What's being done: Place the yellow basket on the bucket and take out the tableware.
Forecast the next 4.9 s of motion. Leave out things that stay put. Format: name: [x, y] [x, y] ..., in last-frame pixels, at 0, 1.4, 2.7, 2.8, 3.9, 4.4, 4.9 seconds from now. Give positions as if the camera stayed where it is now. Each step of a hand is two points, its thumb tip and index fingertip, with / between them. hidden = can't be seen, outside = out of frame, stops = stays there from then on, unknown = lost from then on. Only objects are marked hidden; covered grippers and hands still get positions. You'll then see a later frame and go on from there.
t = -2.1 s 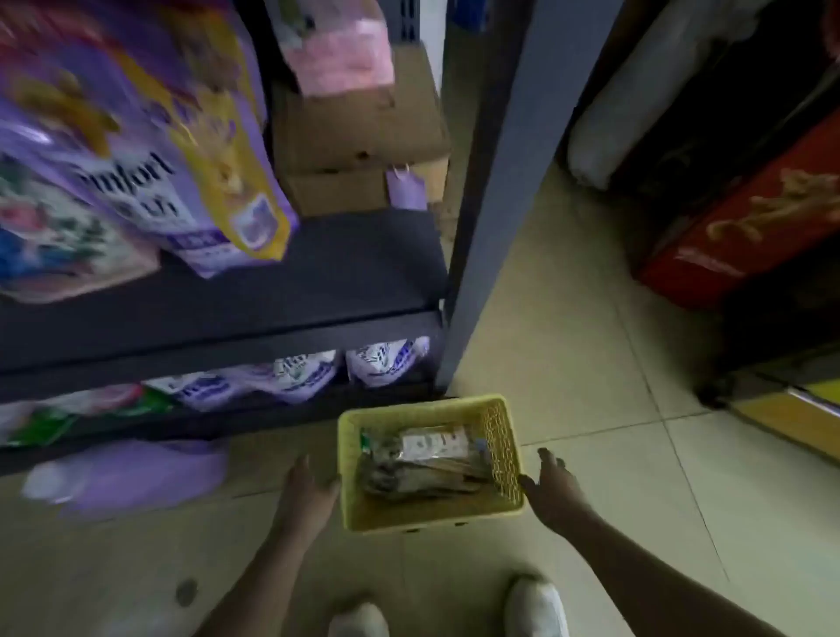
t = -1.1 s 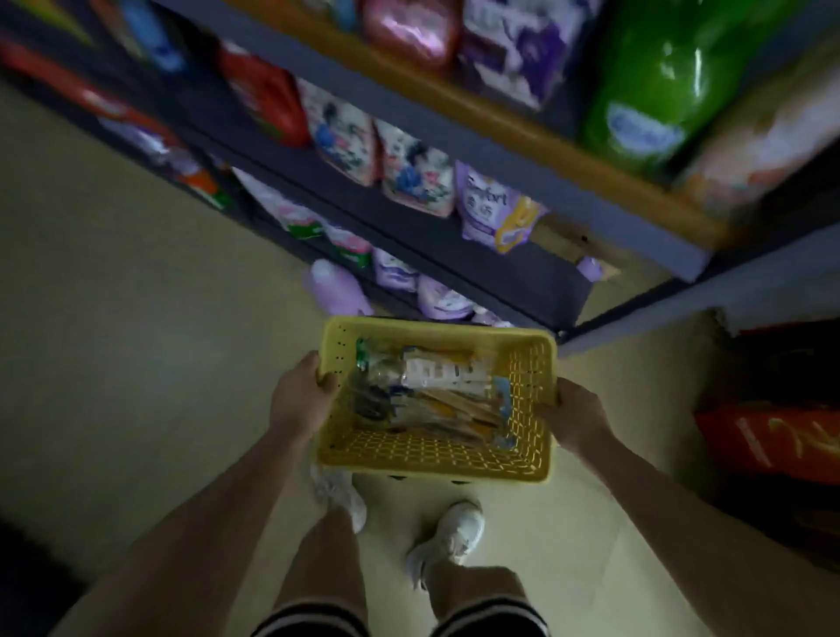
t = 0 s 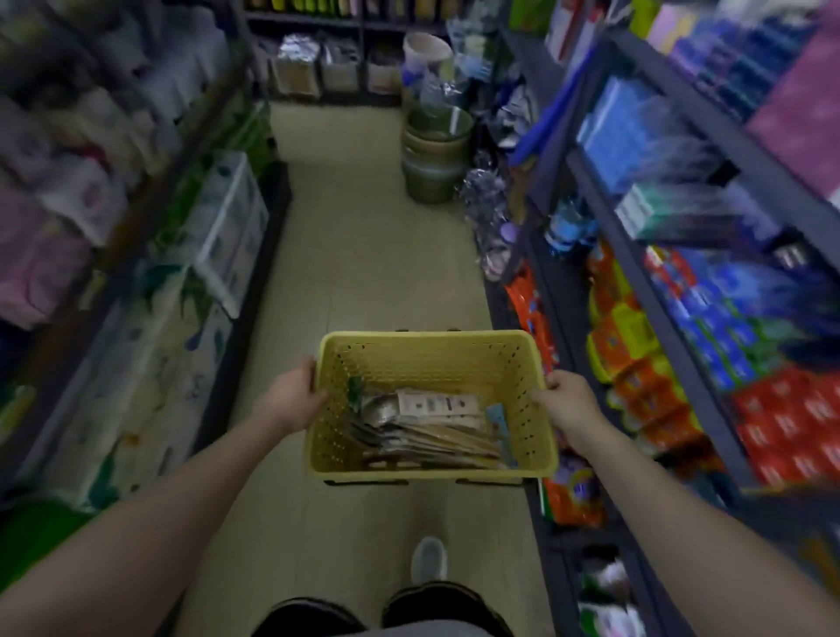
yellow plastic basket: [430, 405] [391, 42] [440, 104] stops
bunch of yellow-carded spoon packs: hidden hidden hidden hidden [444, 140] [446, 133] [446, 112]
left hand: [333, 385]/[326, 370] [353, 37]/[352, 36] [433, 90]/[438, 94] [434, 90]/[439, 93] [440, 130]/[450, 132] [439, 130]/[448, 133] [435, 108]/[439, 114]
right hand: [531, 394]/[552, 397] [430, 49]/[433, 39] [445, 108]/[445, 117] [437, 114]/[438, 121] [441, 139]/[441, 145] [443, 125]/[445, 132] [445, 107]/[451, 115]

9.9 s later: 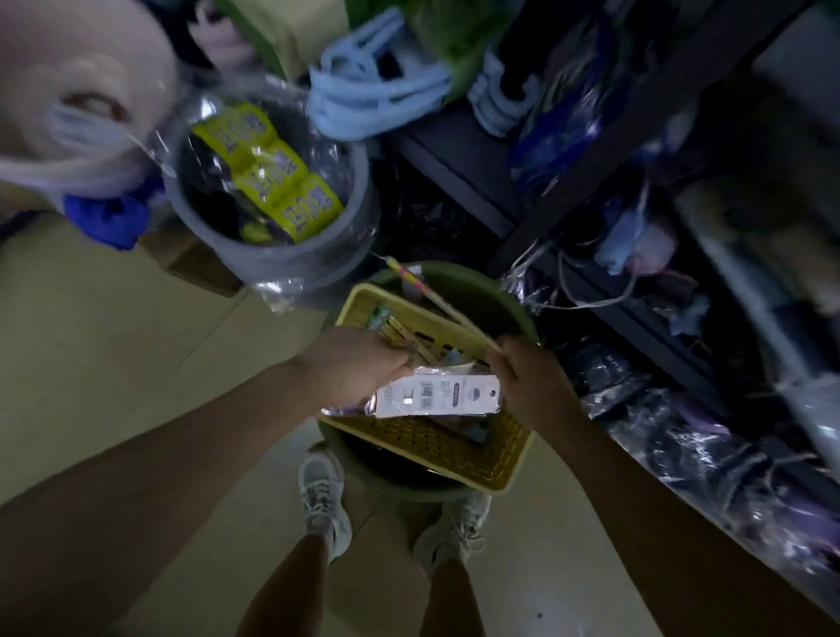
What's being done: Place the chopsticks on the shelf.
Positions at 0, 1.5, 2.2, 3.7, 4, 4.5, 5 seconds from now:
green-tabbed chopstick pack: hidden hidden hidden [407, 349] [417, 345] [420, 355] [452, 351]
green-tabbed clear chopstick sleeve: hidden hidden hidden hidden [405, 357] [425, 349] [461, 327]

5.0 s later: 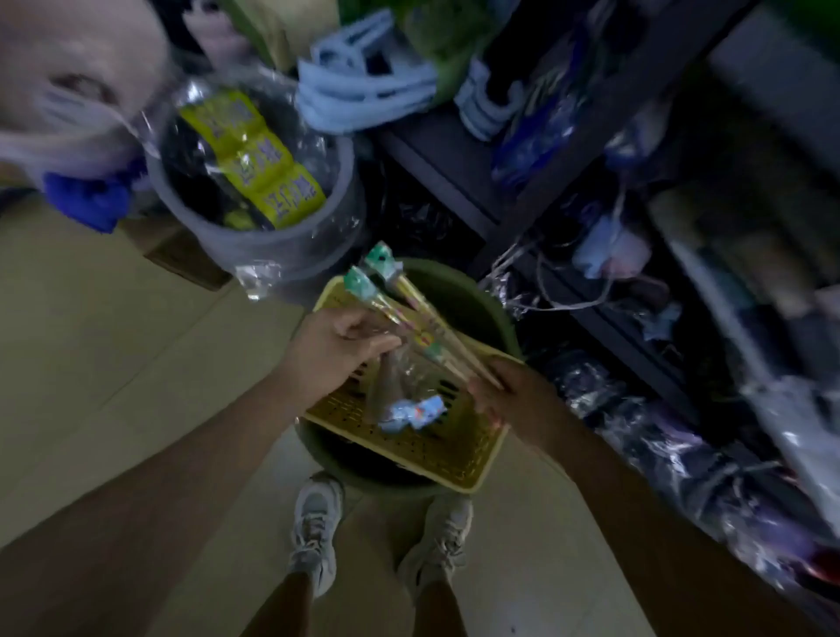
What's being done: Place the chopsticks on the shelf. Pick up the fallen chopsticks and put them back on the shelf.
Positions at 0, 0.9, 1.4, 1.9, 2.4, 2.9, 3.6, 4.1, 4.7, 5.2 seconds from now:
yellow-tipped wooden chopstick: hidden hidden hidden hidden hidden [563, 481] [563, 481] [563, 481] [560, 482] [679, 596]

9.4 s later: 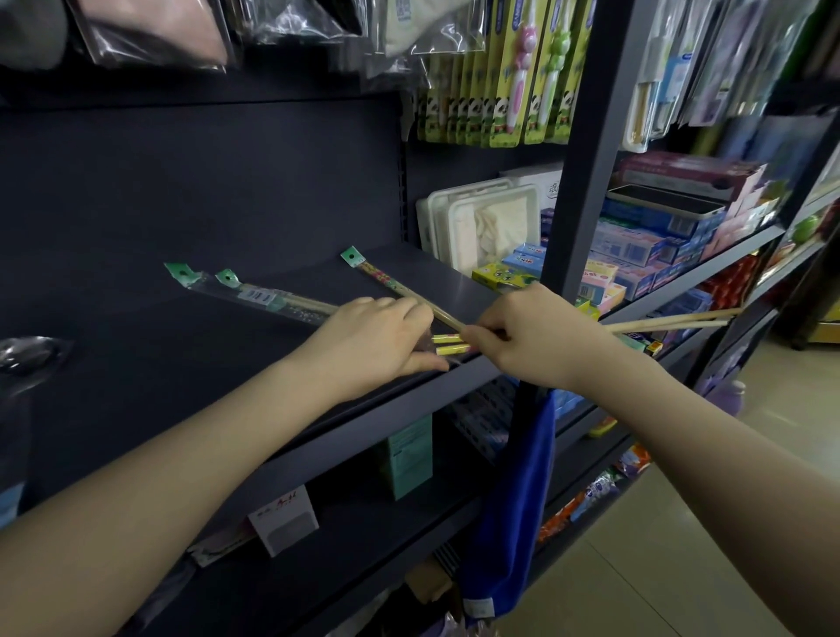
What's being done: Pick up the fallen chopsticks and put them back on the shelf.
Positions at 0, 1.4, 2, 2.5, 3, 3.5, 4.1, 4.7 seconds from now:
green-tabbed clear chopstick sleeve: [291, 306] [255, 298] [283, 370] [302, 375] [288, 378] [263, 362] [293, 305] [292, 307]
yellow-tipped wooden chopstick: [584, 327] [478, 370] [544, 296] [539, 288] [526, 263] [485, 253] [433, 292] [417, 298]
yellow-tipped wooden chopstick: [581, 336] [484, 380] [536, 309] [533, 304] [527, 272] [488, 260] [433, 301] [416, 306]
left hand: [451, 365]/[418, 335] [417, 358]/[381, 339] [396, 325]/[391, 339] [408, 326]/[416, 331] [400, 328]/[413, 323] [380, 300]/[392, 298] [420, 304]/[431, 311] [427, 280]/[394, 323]
right hand: [453, 317]/[512, 347] [406, 348]/[395, 368] [414, 309]/[424, 319] [416, 310]/[410, 253] [413, 303]/[395, 254] [425, 251]/[455, 252] [488, 203]/[449, 227] [412, 285]/[407, 302]

